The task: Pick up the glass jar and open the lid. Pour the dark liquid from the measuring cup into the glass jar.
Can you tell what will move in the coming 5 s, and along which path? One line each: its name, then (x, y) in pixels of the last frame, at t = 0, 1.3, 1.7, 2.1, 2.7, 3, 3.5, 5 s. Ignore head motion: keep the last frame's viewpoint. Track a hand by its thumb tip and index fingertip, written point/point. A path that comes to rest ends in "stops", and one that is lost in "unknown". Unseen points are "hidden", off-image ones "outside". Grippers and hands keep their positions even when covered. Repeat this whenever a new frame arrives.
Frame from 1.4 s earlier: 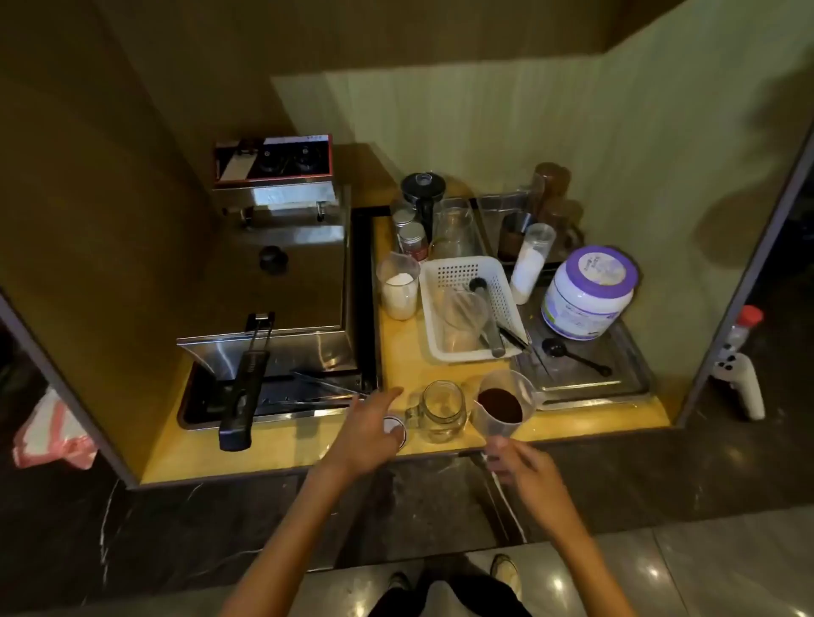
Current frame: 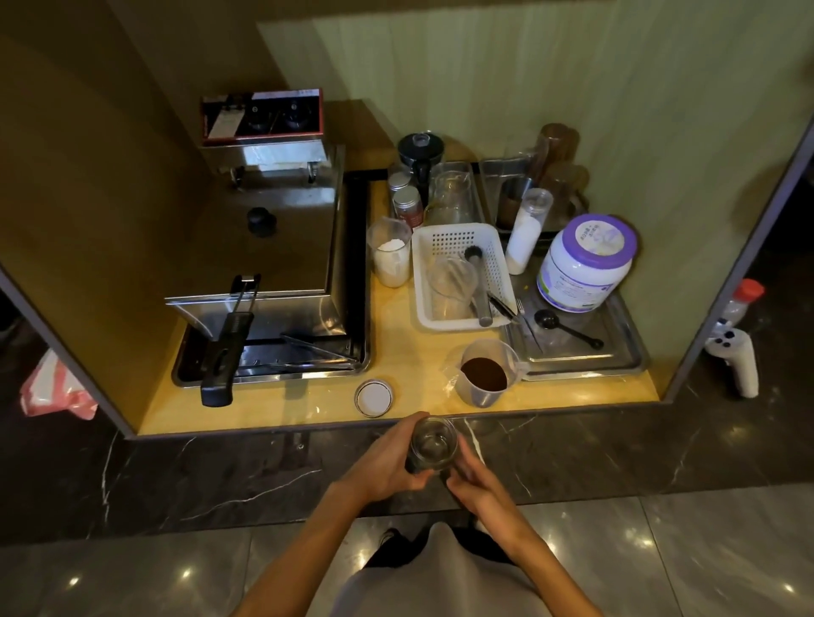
plastic measuring cup with dark contents: (486, 374) (488, 378) (496, 374) (487, 427) (473, 437) (467, 444) (458, 427) (487, 417)
left hand: (433, 476)/(427, 413) (431, 473)/(422, 413) (432, 475)/(427, 412) (436, 475)/(427, 411) (434, 473)/(422, 408) (436, 473)/(424, 407) (435, 470)/(427, 405) (447, 467)/(444, 405)
right hand: (451, 486)/(453, 434) (522, 379)/(518, 381) (533, 383)/(521, 389) (522, 412)/(507, 420) (487, 431)/(515, 439) (492, 440)/(506, 454) (472, 426)/(498, 435) (493, 421)/(515, 431)

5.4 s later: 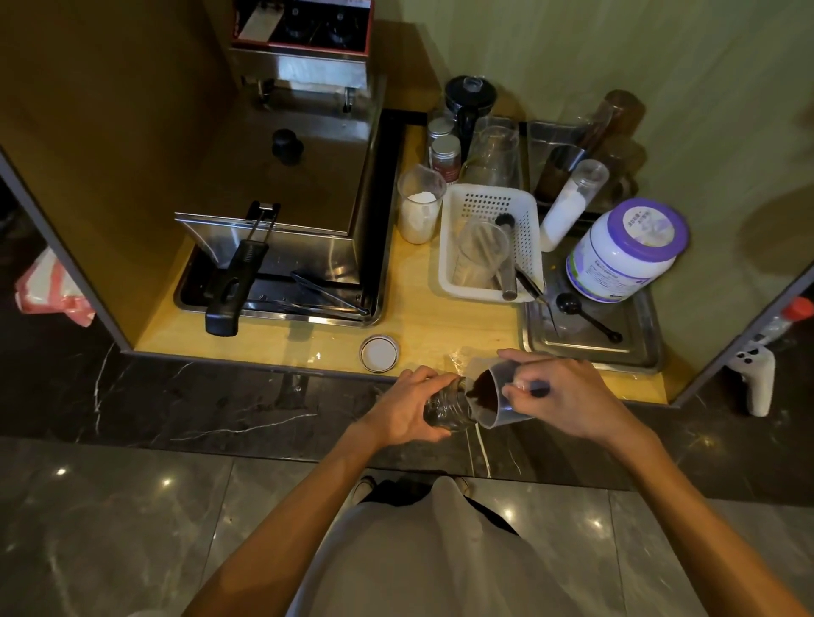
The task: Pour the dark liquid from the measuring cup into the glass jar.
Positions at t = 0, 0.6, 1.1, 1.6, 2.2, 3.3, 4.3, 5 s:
right hand: (506, 395)/(527, 407) (501, 396)/(528, 412) (498, 398)/(520, 417) (500, 400)/(517, 419) (503, 401)/(524, 421) (502, 408)/(528, 427) (493, 397)/(514, 417) (488, 393)/(510, 412)

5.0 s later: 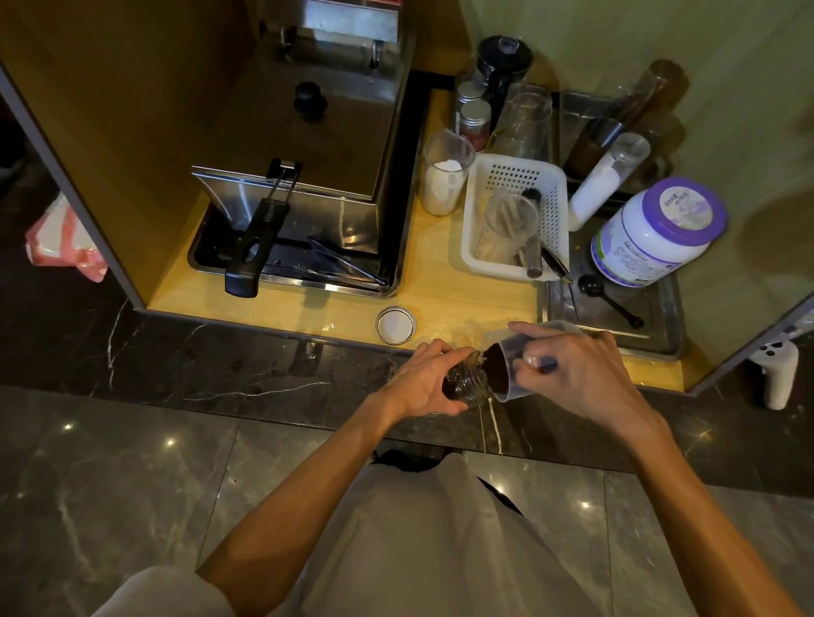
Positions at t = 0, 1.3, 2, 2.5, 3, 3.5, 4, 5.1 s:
right hand: (515, 369)/(536, 389) (512, 353)/(531, 376) (513, 352)/(536, 377) (504, 356)/(531, 381) (504, 359)/(529, 378) (506, 365)/(529, 381) stops

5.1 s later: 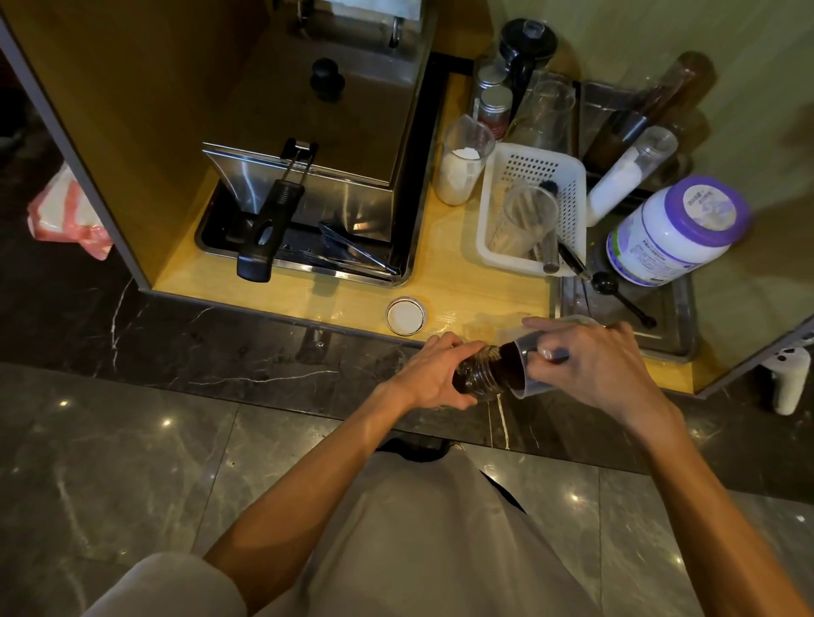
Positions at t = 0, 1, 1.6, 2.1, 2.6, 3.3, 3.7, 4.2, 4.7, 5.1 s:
plastic measuring cup with dark contents: (533, 361) (534, 364) (580, 364) (594, 372) (549, 376) (532, 363) (527, 361) (523, 359) stops
right hand: (530, 364)/(554, 383) (522, 351)/(555, 371) (630, 342)/(601, 354) (636, 355)/(609, 369) (544, 359)/(563, 381) (508, 348)/(545, 367) stops

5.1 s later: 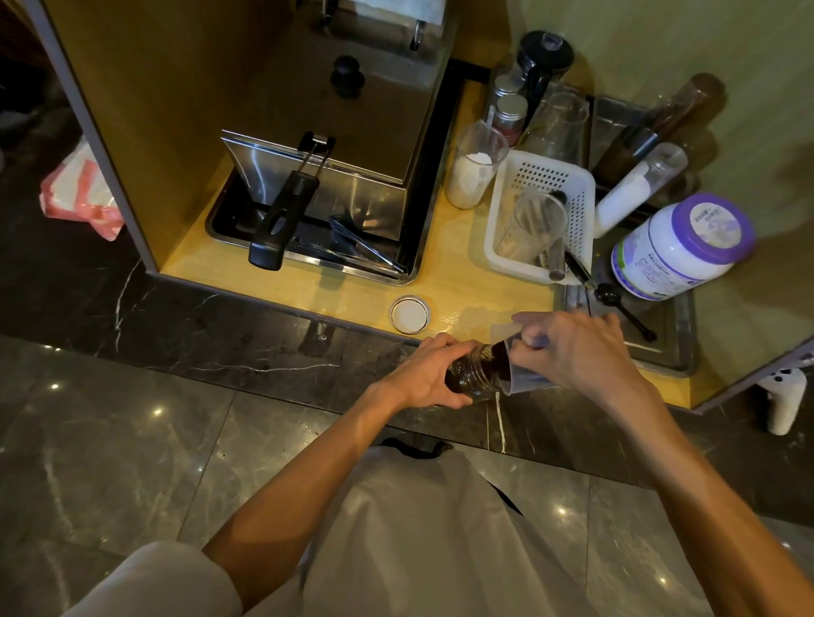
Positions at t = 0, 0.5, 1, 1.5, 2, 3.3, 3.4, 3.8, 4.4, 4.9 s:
right hand: (514, 348)/(548, 364) (515, 349)/(551, 363) (514, 348)/(550, 364) (512, 351)/(552, 368) (513, 347)/(548, 366) (528, 357)/(567, 374) (527, 357)/(564, 374) (530, 361)/(565, 379) (530, 361)/(562, 380) (535, 353)/(563, 373)

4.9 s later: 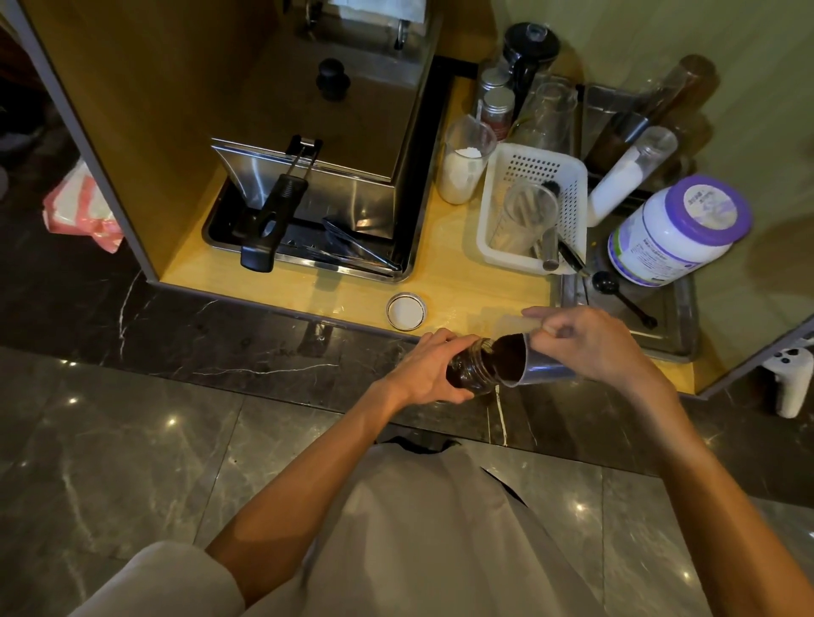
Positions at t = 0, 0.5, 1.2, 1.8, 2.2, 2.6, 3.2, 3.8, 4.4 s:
clear glass jar with handle: (472, 368) (459, 350) (531, 285) (631, 238) (644, 231) (653, 233) (664, 224) stops
plastic measuring cup with dark contents: (530, 352) (592, 352) (681, 275) (776, 149) (792, 132) (809, 124) outside outside outside
left hand: (470, 396)/(478, 340) (462, 382)/(458, 322) (540, 326)/(539, 245) (646, 282)/(626, 178) (665, 274)/(643, 176) (675, 277)/(645, 181) (686, 270)/(668, 174) (683, 268)/(676, 171) (678, 268)/(666, 177)
right hand: (527, 342)/(556, 361) (628, 338)/(603, 341) (738, 249)/(717, 291) (783, 120)/outside (800, 132)/outside outside outside outside outside

